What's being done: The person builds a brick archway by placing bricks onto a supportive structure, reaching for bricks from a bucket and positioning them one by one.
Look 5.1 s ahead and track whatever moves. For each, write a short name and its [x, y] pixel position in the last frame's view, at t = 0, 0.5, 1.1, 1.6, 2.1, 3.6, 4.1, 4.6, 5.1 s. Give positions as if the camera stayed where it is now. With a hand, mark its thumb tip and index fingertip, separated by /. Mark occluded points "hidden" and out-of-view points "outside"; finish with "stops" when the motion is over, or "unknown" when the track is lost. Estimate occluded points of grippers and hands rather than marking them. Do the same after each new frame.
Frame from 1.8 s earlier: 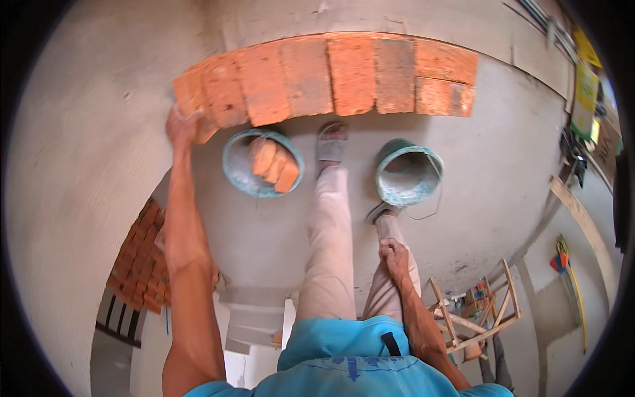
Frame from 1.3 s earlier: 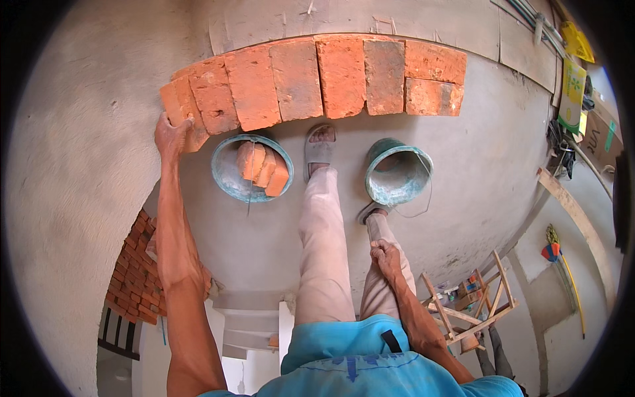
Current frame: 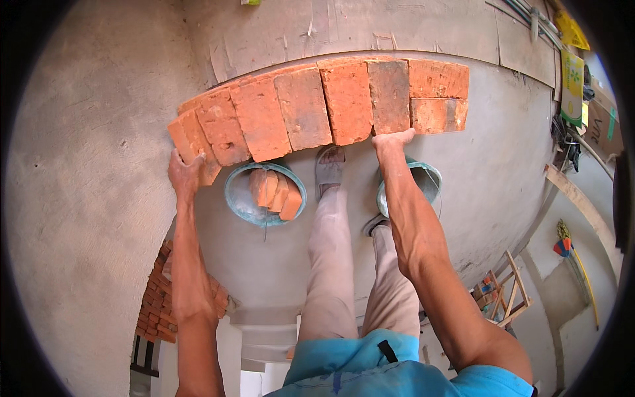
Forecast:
left hand: [202, 155]/[188, 152] [202, 155]/[184, 153] [203, 214]/[189, 207] [273, 304]/[268, 302] [301, 298]/[279, 285] [233, 318]/[193, 328] [191, 343]/[169, 334] [259, 244]/[230, 237] [214, 156]/[184, 161]
right hand: [413, 127]/[399, 108] [396, 180]/[392, 175] [437, 229]/[441, 222] [374, 222]/[368, 212] [398, 205]/[389, 195] [407, 209]/[400, 201] [368, 204]/[360, 196] [384, 227]/[373, 217] [378, 232]/[370, 222]

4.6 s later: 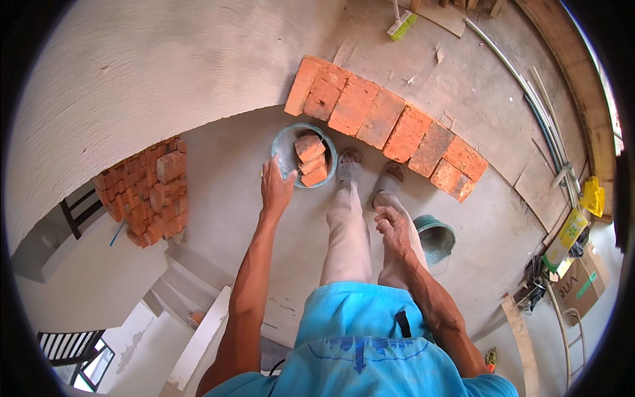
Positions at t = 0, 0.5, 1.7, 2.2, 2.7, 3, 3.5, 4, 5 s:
orange brick with dark smudge: [302, 86] [304, 81] [362, 136] [397, 151] [405, 146] stops
left hand: [295, 173]/[278, 155] [305, 101]/[284, 88] [360, 149]/[355, 141] [367, 147]/[352, 136] [328, 106]/[306, 94] [326, 101]/[311, 92] [323, 98]/[315, 95] [334, 93]/[310, 78] [342, 83]/[324, 61]
right hand: [382, 222]/[378, 212] [373, 227]/[370, 219] [395, 173]/[392, 167] [411, 158]/[410, 152] [412, 157]/[427, 143] [415, 165]/[428, 146] [406, 164]/[426, 149] [410, 165]/[426, 149] [420, 161]/[429, 144]

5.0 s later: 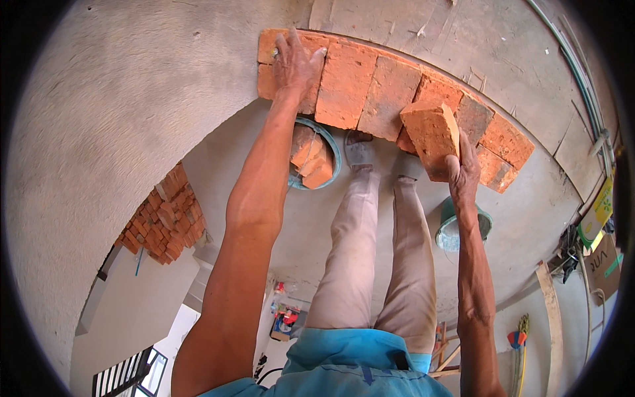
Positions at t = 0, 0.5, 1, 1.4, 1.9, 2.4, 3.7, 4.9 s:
orange brick with dark smudge: [432, 138] [443, 128] [424, 140] stops
red-orange brick with pitted hole: [305, 71] [305, 71] [304, 74] [298, 78] [283, 78] [271, 70] stops
left hand: [324, 53]/[290, 29] [292, 103]/[272, 105] [301, 103]/[309, 104] [308, 102]/[314, 101] [292, 100]/[301, 105] [286, 93]/[290, 98] [327, 109]/[329, 112] [332, 111]/[336, 109]
right hand: [450, 153]/[462, 128] [463, 147]/[468, 123] [342, 67]/[332, 44] [327, 44]/[321, 30] [318, 38]/[305, 27] [302, 25]/[289, 21] [354, 45]/[341, 37] [360, 51]/[363, 44]

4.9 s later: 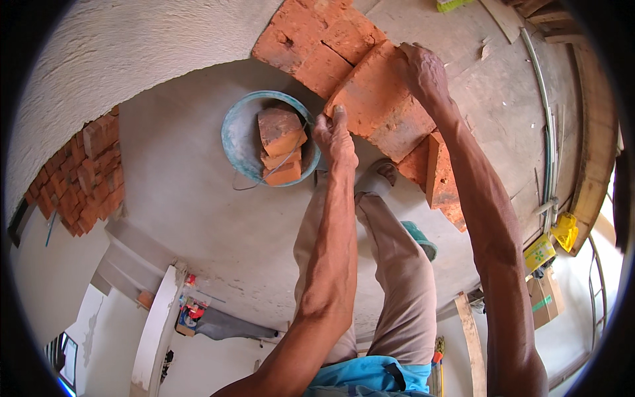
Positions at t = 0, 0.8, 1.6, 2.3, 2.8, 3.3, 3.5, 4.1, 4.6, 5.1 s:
orange brick with dark smudge: [442, 174] [442, 174] [442, 174] [442, 174] [442, 174] [442, 174] [442, 174] [430, 176] [377, 181] [366, 184]
wide smooth orange brick: [371, 88] [349, 64] [362, 78] [345, 57] stops
left hand: [338, 106]/[338, 104] [307, 79]/[311, 85] [323, 88]/[330, 92] [310, 72]/[319, 75] [307, 68]/[317, 72] [338, 109]/[324, 109] [387, 168]/[365, 152] [426, 199]/[415, 170] [379, 178]/[360, 154] [372, 176]/[354, 159]
right hand: [399, 59]/[402, 54] [396, 25]/[401, 23] [401, 49]/[401, 46] [381, 22]/[383, 21] [380, 21]/[381, 20] [440, 177]/[472, 150] [422, 182]/[464, 158] [411, 199]/[453, 165] [427, 140]/[446, 106] [427, 85]/[430, 83]

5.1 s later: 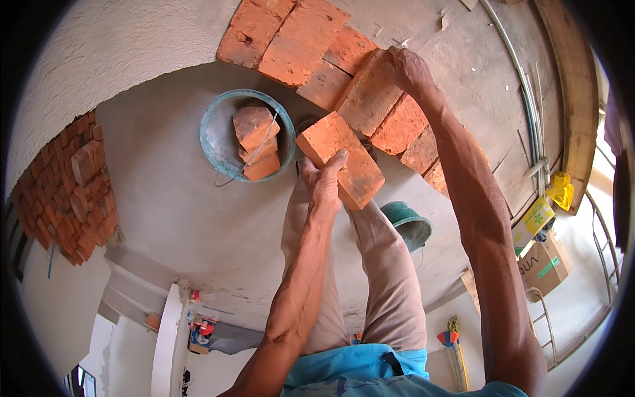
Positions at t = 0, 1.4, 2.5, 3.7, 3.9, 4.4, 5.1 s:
greyish orange brick: [370, 93] [370, 93] [370, 93] [367, 92] [364, 87] [367, 84] [343, 71]
right hand: [388, 59]/[392, 58] [344, 20]/[344, 1] [337, 27]/[334, 8] [376, 55]/[373, 45] [377, 50]/[371, 36] [383, 98]/[397, 82] [360, 88]/[373, 71]

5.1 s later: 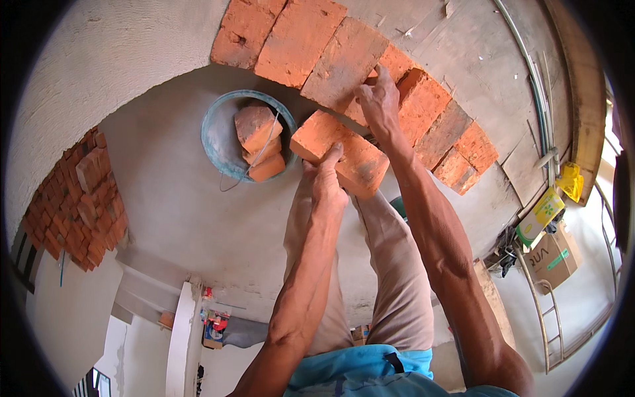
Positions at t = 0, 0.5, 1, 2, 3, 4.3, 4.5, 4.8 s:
orange brick with dark smudge: [339, 154] [341, 149] [342, 147] [339, 147] [353, 159] [363, 166] [353, 160] [349, 169]
left hand: [341, 142]/[320, 137] [342, 139]/[319, 134] [342, 136]/[320, 132] [342, 135]/[319, 130] [358, 154]/[335, 140] [365, 158]/[342, 148] [361, 153]/[337, 140] [354, 161]/[334, 151]
right hand: [363, 83]/[376, 64] [356, 16]/outside [340, 17]/[334, 5] [377, 36]/[381, 39] [412, 83]/[412, 76] [417, 85]/[421, 73] [391, 97]/[424, 70] [385, 97]/[427, 74]

